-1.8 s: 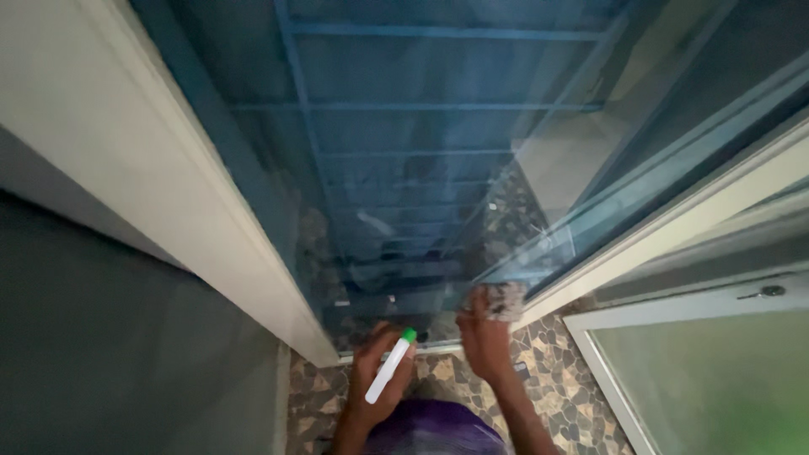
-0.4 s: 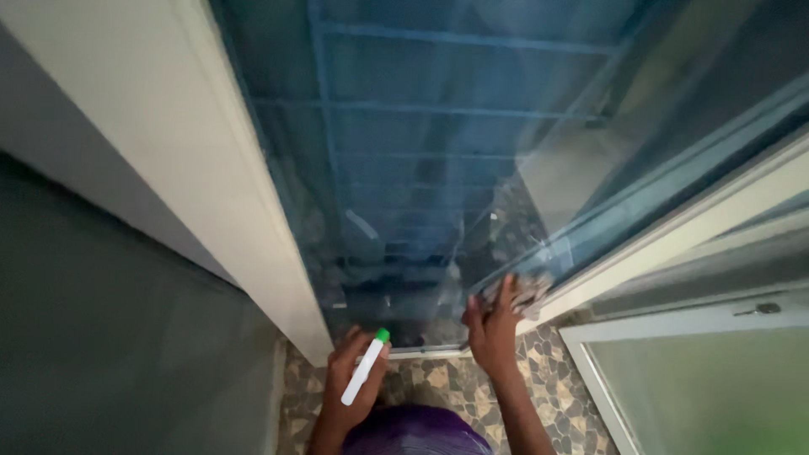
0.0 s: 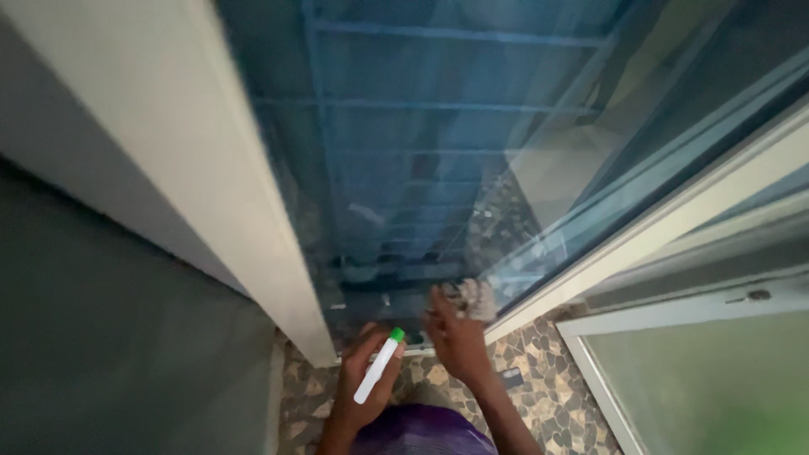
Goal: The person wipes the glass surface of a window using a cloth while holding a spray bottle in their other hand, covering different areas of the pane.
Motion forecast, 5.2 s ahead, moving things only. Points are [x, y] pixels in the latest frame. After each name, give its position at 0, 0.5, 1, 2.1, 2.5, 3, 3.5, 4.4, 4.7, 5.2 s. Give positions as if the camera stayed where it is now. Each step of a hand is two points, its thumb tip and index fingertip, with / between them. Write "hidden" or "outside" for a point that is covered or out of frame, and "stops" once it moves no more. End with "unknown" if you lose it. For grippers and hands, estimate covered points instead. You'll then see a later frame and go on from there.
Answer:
white spray bottle with green nozzle: [378, 367] [377, 370] [381, 371] [376, 378] [370, 381] [382, 380] [394, 382] [389, 384] [383, 377] [363, 369]
checkered cloth: [470, 300] [474, 285] [503, 268] [515, 271] [511, 289] [489, 293] [471, 281] [515, 262] [458, 276] [482, 267]
left hand: [399, 348]/[398, 338] [397, 350]/[396, 341] [402, 353]/[400, 344] [397, 357]/[395, 345] [390, 360]/[388, 352] [403, 359]/[401, 349] [414, 357]/[411, 349] [407, 362]/[403, 355] [402, 354]/[399, 347] [384, 348]/[381, 340]
right hand: [429, 322]/[438, 283] [430, 300]/[439, 265] [448, 285]/[474, 250] [467, 287]/[490, 253] [474, 305]/[487, 269] [463, 311]/[466, 278] [439, 302]/[430, 269] [475, 282]/[490, 251] [425, 300]/[423, 268] [432, 290]/[447, 253]

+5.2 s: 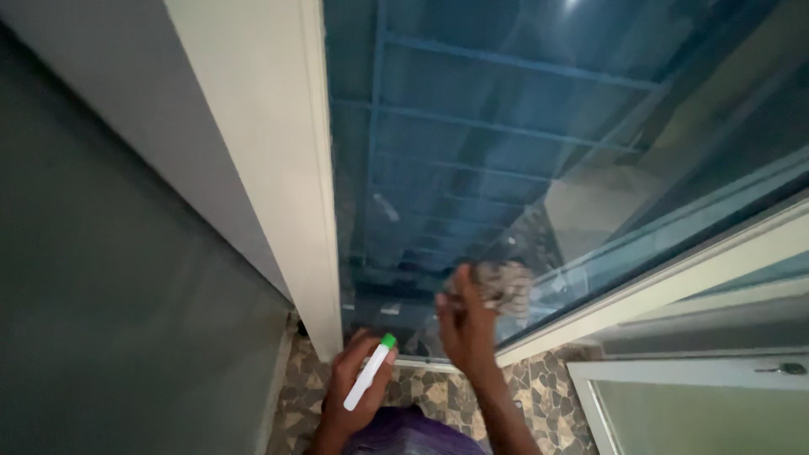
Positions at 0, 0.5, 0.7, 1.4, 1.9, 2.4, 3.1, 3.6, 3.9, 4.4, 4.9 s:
white spray bottle with green nozzle: [369, 373] [349, 367] [352, 370] [357, 373] [356, 373] [351, 373] [345, 380] [343, 375] [340, 375] [351, 377] [348, 381]
checkered cloth: [498, 288] [517, 290] [458, 297] [445, 307] [453, 291] [467, 273] [416, 286] [436, 274] [469, 297] [433, 296] [435, 275]
left hand: [392, 354]/[390, 347] [371, 348]/[371, 343] [375, 349]/[374, 342] [379, 352]/[380, 345] [378, 349]/[379, 343] [371, 353]/[371, 344] [366, 355]/[365, 350] [362, 352]/[360, 347] [361, 350]/[359, 342] [372, 354]/[371, 347] [369, 354]/[367, 351]
right hand: [445, 304]/[465, 270] [457, 300]/[488, 268] [413, 312]/[425, 277] [407, 330]/[407, 292] [418, 309]/[411, 283] [426, 290]/[427, 262] [383, 312]/[375, 275] [389, 300]/[393, 264] [427, 311]/[426, 278] [404, 319]/[400, 283] [393, 301]/[393, 266]

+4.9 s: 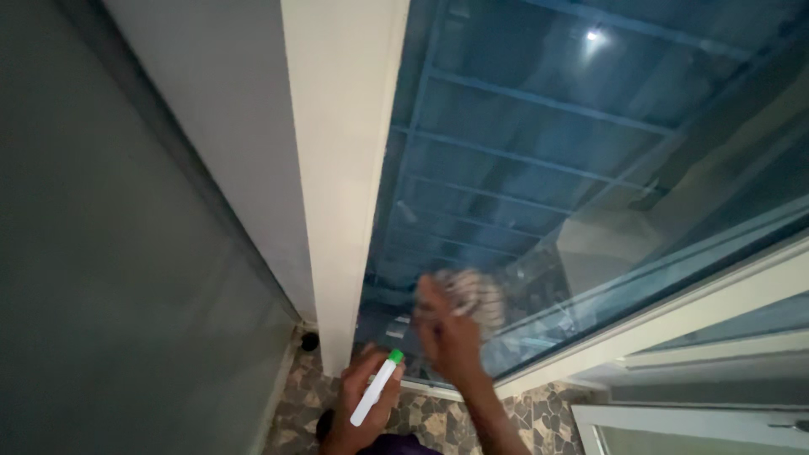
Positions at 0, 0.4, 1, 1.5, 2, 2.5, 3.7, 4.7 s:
white spray bottle with green nozzle: [377, 388] [369, 387] [368, 387] [368, 389] [359, 387] [353, 385] [368, 385] [388, 391]
checkered cloth: [470, 298] [527, 317] [512, 325] [474, 314] [436, 297] [421, 268] [483, 290] [504, 350]
left hand: [400, 365]/[398, 362] [393, 363]/[390, 359] [392, 360]/[391, 359] [390, 363]/[389, 360] [378, 361]/[377, 360] [373, 360]/[374, 359] [390, 362]/[390, 361] [415, 372]/[413, 366]
right hand: [425, 317]/[431, 283] [476, 325]/[499, 291] [465, 333]/[480, 298] [434, 327]/[441, 291] [398, 320]/[402, 282] [377, 293]/[386, 253] [438, 304]/[455, 272] [464, 351]/[484, 321]

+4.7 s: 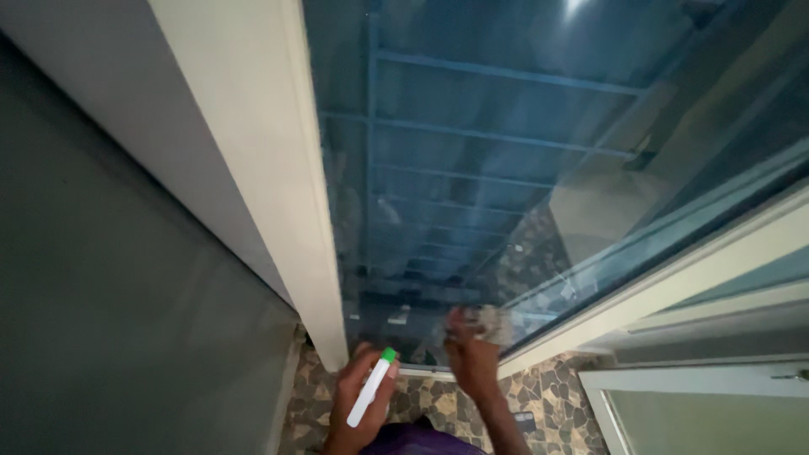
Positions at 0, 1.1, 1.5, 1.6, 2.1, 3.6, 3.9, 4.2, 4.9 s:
white spray bottle with green nozzle: [370, 388] [390, 379] [378, 378] [378, 376] [374, 380] [366, 381] [377, 383] [376, 382] [365, 380]
checkered cloth: [484, 325] [516, 295] [570, 310] [572, 284] [549, 305] [567, 273] [472, 290] [531, 297] [557, 286]
left hand: [394, 364]/[393, 358] [415, 360]/[413, 354] [401, 357]/[398, 350] [402, 357]/[399, 352] [397, 358]/[395, 355] [388, 358]/[385, 355] [402, 360]/[400, 354] [400, 358]/[397, 354] [387, 360]/[385, 355]
right hand: [446, 332]/[460, 301] [465, 303]/[492, 274] [508, 307]/[543, 284] [503, 294]/[547, 266] [494, 307]/[530, 280] [498, 280]/[550, 251] [427, 304]/[443, 271] [469, 301]/[505, 270] [492, 294]/[544, 270]

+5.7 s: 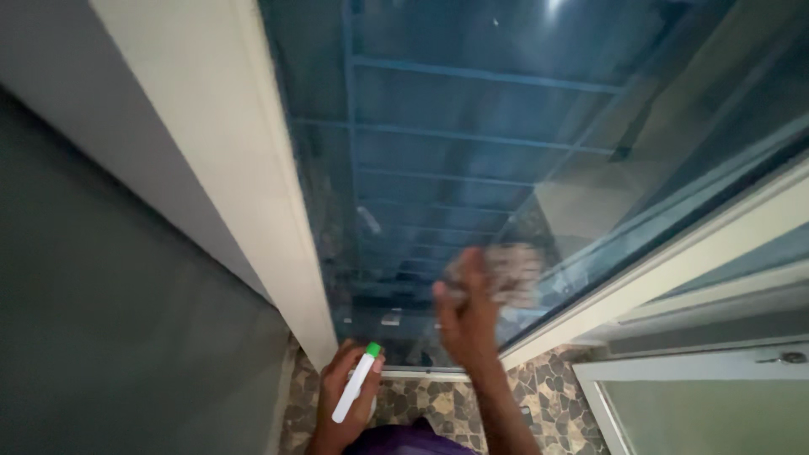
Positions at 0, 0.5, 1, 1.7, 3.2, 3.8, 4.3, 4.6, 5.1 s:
white spray bottle with green nozzle: [355, 383] [354, 389] [344, 392] [349, 389] [352, 387] [340, 386] [339, 387] [343, 386] [347, 386]
checkered cloth: [504, 274] [532, 280] [465, 294] [475, 286] [485, 282] [457, 296] [416, 293] [501, 276] [458, 299]
left hand: [378, 359]/[377, 357] [377, 365]/[374, 364] [365, 366]/[364, 362] [370, 365]/[368, 362] [371, 360]/[370, 356] [362, 359]/[360, 356] [360, 361]/[359, 353] [363, 360]/[361, 354] [368, 359]/[366, 354]
right hand: [444, 288]/[470, 250] [462, 282]/[512, 255] [419, 306]/[435, 271] [422, 306]/[436, 266] [421, 298]/[438, 260] [415, 316]/[419, 278] [381, 321]/[376, 284] [435, 290]/[453, 252] [415, 317]/[420, 279]

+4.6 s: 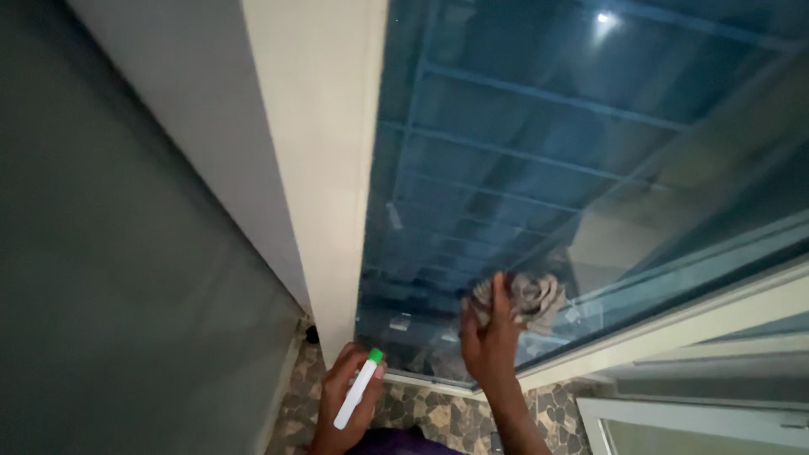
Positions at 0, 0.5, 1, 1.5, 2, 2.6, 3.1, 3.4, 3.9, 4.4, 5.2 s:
white spray bottle with green nozzle: [358, 389] [362, 390] [362, 391] [372, 394] [369, 398] [365, 404] [374, 399] [388, 398] [396, 396] [390, 393] [398, 394]
checkered cloth: [527, 300] [478, 318] [442, 298] [512, 299] [562, 301] [565, 301] [576, 323] [514, 326] [536, 319] [564, 323] [499, 326]
left hand: [381, 365]/[378, 359] [385, 365]/[383, 359] [384, 369]/[382, 364] [397, 370]/[395, 367] [394, 373]/[393, 370] [389, 382]/[388, 379] [400, 377]/[397, 373] [414, 376]/[413, 372] [422, 378]/[422, 375] [417, 375]/[414, 369] [425, 376]/[423, 371]
right hand: [459, 305]/[481, 269] [432, 330]/[442, 293] [405, 319]/[409, 280] [460, 306]/[484, 274] [499, 302]/[543, 277] [496, 310]/[544, 280] [515, 319]/[569, 300] [470, 331]/[492, 302] [484, 320]/[511, 294] [505, 323]/[542, 301] [460, 335]/[479, 305]

